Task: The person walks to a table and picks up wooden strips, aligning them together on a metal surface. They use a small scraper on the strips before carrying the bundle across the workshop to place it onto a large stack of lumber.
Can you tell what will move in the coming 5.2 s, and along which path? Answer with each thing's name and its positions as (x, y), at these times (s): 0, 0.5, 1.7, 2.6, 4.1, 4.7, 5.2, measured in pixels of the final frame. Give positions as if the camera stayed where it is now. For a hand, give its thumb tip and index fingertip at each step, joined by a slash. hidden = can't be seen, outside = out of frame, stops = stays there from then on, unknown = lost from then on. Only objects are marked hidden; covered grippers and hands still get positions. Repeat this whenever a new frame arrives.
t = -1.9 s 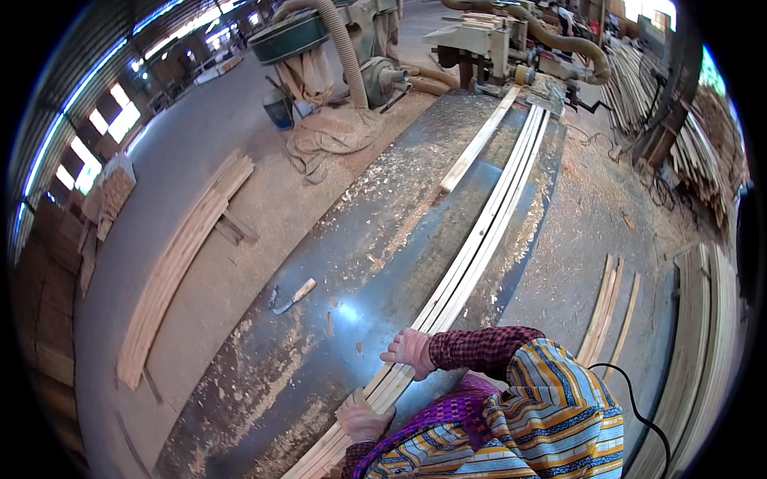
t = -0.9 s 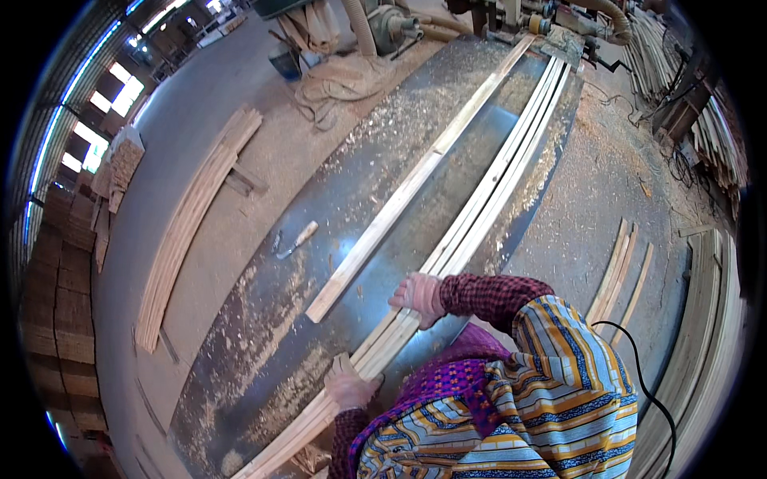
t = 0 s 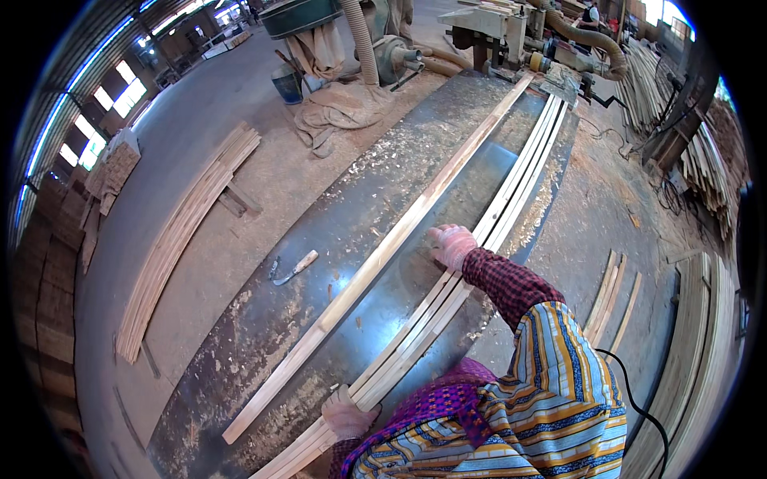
bundle of wooden strips: (419, 326) (421, 333) (370, 388) (412, 324) (378, 379) (383, 368) (394, 352)
long wooden strip: (378, 261) (368, 251) (331, 397) hidden hidden hidden hidden
long wooden strip: hidden hidden hidden (505, 93) (342, 362) hidden hidden
left hand: (379, 406)/(345, 388) (378, 408)/(347, 391) (382, 401)/(348, 380) (381, 402)/(345, 377) (383, 398)/(352, 377) (389, 390)/(350, 366) (387, 391)/(352, 367)
right hand: (435, 252)/(432, 232) (426, 215)/(416, 201) (427, 283)/(419, 281) (408, 296)/(415, 292) (368, 339)/(365, 330) (410, 337)/(393, 316) (408, 288)/(401, 272)

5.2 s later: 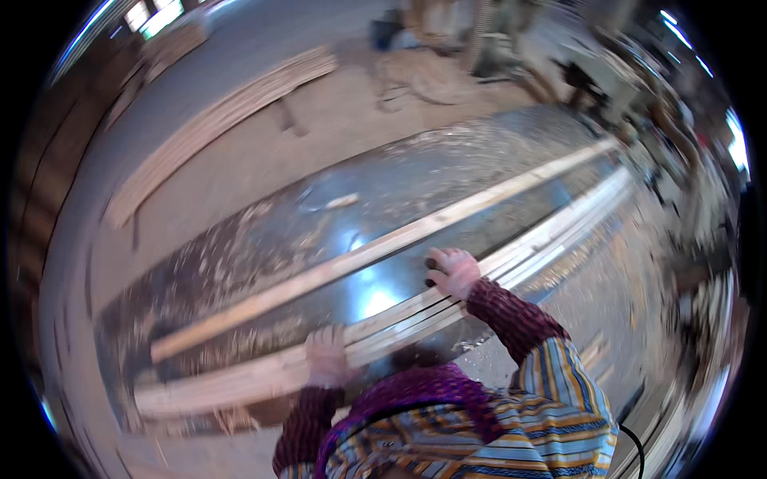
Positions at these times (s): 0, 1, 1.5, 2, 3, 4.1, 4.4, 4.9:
bundle of wooden strips: (389, 329) (401, 326) (412, 318) (383, 326) (369, 365) (339, 398) (328, 441) outside
long wooden strip: (383, 245) (410, 280) hidden hidden hidden hidden hidden hidden
left hand: (364, 363)/(343, 326) (361, 366)/(335, 322) (360, 370)/(338, 324) (361, 364)/(341, 317) (356, 383)/(325, 364) (310, 413)/(306, 396) (287, 461)/(285, 444) outside
right hand: (432, 275)/(433, 256) (386, 300)/(383, 291) (429, 286)/(437, 279) (437, 283)/(441, 272) (443, 337)/(427, 322) (412, 352)/(401, 339) (368, 416)/(362, 401) (326, 478)/(327, 463)

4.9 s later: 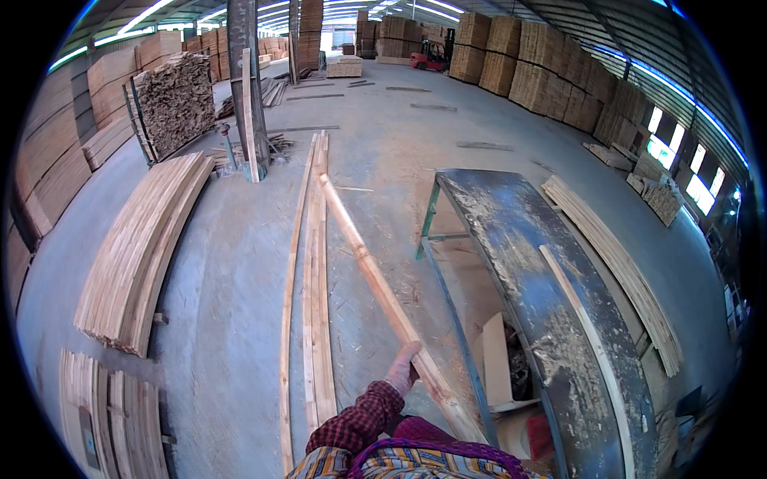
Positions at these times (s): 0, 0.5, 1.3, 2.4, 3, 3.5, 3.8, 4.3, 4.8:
bundle of wooden strips: (437, 386) (322, 308) (202, 244) (205, 231) (213, 230) (212, 239) (213, 249) (208, 250) (220, 245)
left hand: (417, 342)/(421, 343) (274, 266)/(286, 272) (134, 250)/(143, 257) (141, 292)/(150, 317) (179, 283)/(186, 292) (185, 287)/(190, 295) (185, 303)/(189, 310) (184, 302)/(193, 307) (188, 269)/(196, 275)
right hand: (488, 441)/(488, 438) (418, 353)/(426, 361) (253, 230)/(261, 239) (219, 205)/(229, 208) (237, 174)/(245, 173) (232, 185)/(239, 182) (228, 200)/(236, 198) (233, 194)/(234, 196) (240, 212)/(242, 214)

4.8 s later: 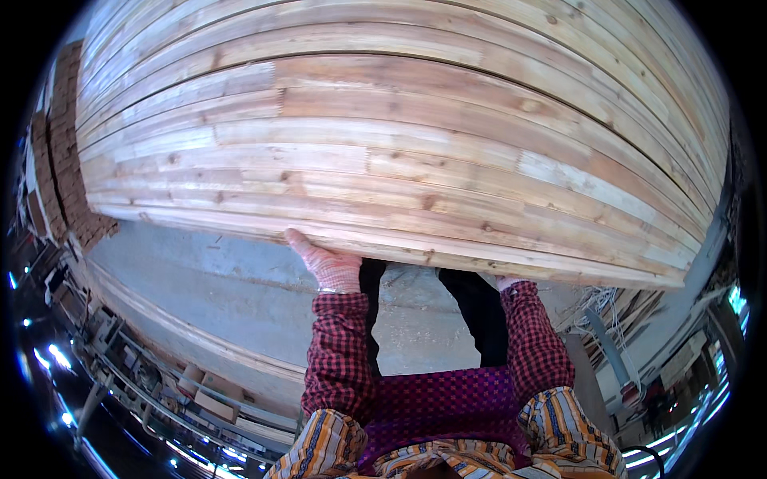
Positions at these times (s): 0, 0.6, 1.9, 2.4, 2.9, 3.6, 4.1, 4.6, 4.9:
bundle of wooden strips: (401, 245) (435, 245) (410, 273) (393, 236) (410, 246) (461, 250) (454, 244) (414, 243) (414, 243)
left hand: (283, 234)/(308, 208) (279, 229)/(303, 210) (331, 259)/(328, 247) (328, 234)/(326, 217) (309, 220)/(321, 212) (277, 218)/(295, 228) (262, 217)/(284, 213) (275, 291)/(289, 293) (328, 380)/(338, 373)
right hand: (509, 241)/(507, 238) (565, 270)/(554, 273) (592, 282)/(579, 275) (577, 267)/(567, 263) (578, 260)/(556, 258) (555, 245)/(538, 254) (566, 240)/(541, 244) (506, 280)/(499, 291) (468, 294)/(470, 292)

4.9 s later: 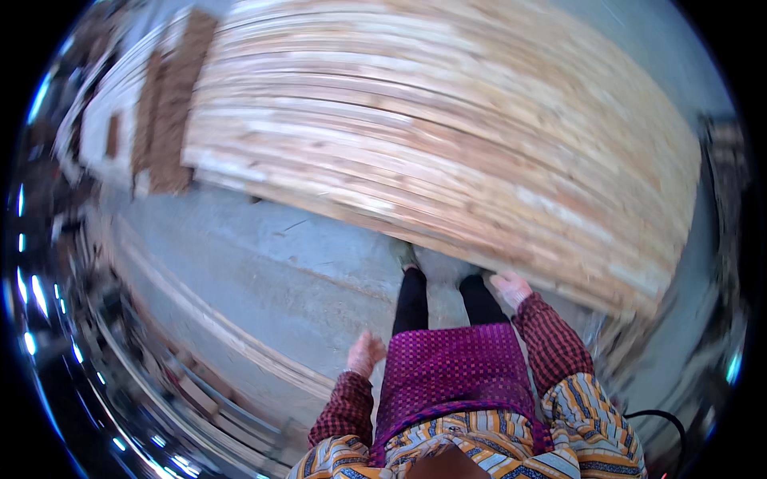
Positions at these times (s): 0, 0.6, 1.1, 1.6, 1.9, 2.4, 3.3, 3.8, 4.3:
left hand: (366, 328)/(373, 330) (406, 271)/(415, 262) (467, 249)/(468, 241) (382, 311)/(394, 298) (279, 396)/(290, 386) (305, 359)/(310, 348) (218, 402)/(222, 399) (216, 433)/(220, 432) (224, 436)/(223, 432)
right hand: (493, 276)/(494, 279) (405, 126)/(417, 127) (324, 244)/(327, 233) (281, 308)/(282, 300) (244, 325)/(245, 318) (199, 307)/(201, 302) (182, 322)/(184, 315) (168, 405)/(168, 402) (189, 430)/(191, 434)

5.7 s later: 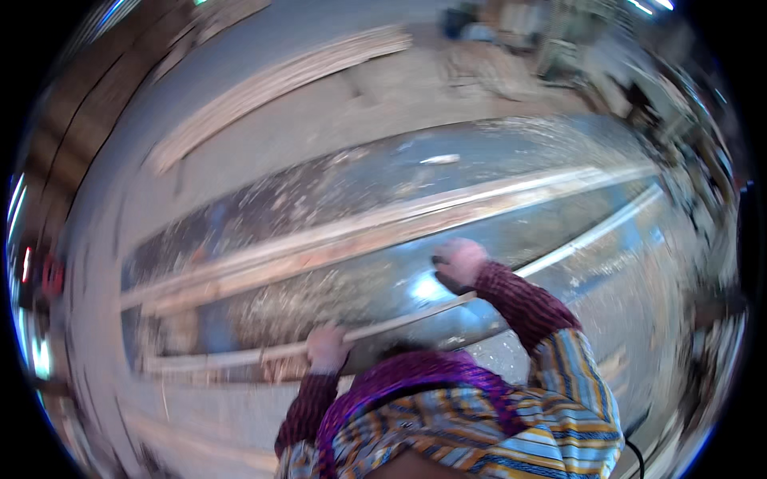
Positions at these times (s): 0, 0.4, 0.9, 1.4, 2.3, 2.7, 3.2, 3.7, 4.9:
long wooden strip: hidden (484, 202) (484, 202) (484, 202) (303, 239) (301, 287) (377, 312) (417, 320) hidden
small bundle of wooden strips: (401, 321) (424, 313) (456, 297) (438, 297) (349, 329) (354, 324) (393, 312) (428, 306) (456, 302)
long wooden strip: hidden (430, 222) (441, 287) hidden hidden hidden hidden hidden hidden
long wooden strip: hidden hidden (466, 222) (466, 222) (466, 222) (466, 222) (466, 222) (466, 222) (518, 255)
left hand: (353, 344)/(345, 335) (344, 351)/(333, 338) (350, 347)/(339, 335) (413, 318)/(409, 291) (410, 316)/(408, 303) (413, 318)/(406, 299) (411, 316)/(401, 305) (406, 316)/(399, 293) (401, 335)/(386, 304)
right hand: (438, 267)/(440, 261) (425, 229)/(422, 222) (388, 307)/(391, 304) (467, 284)/(469, 281) (392, 213)/(391, 204) (428, 245)/(441, 234) (531, 255)/(530, 242) (524, 258)/(525, 249) (447, 280)/(448, 275)

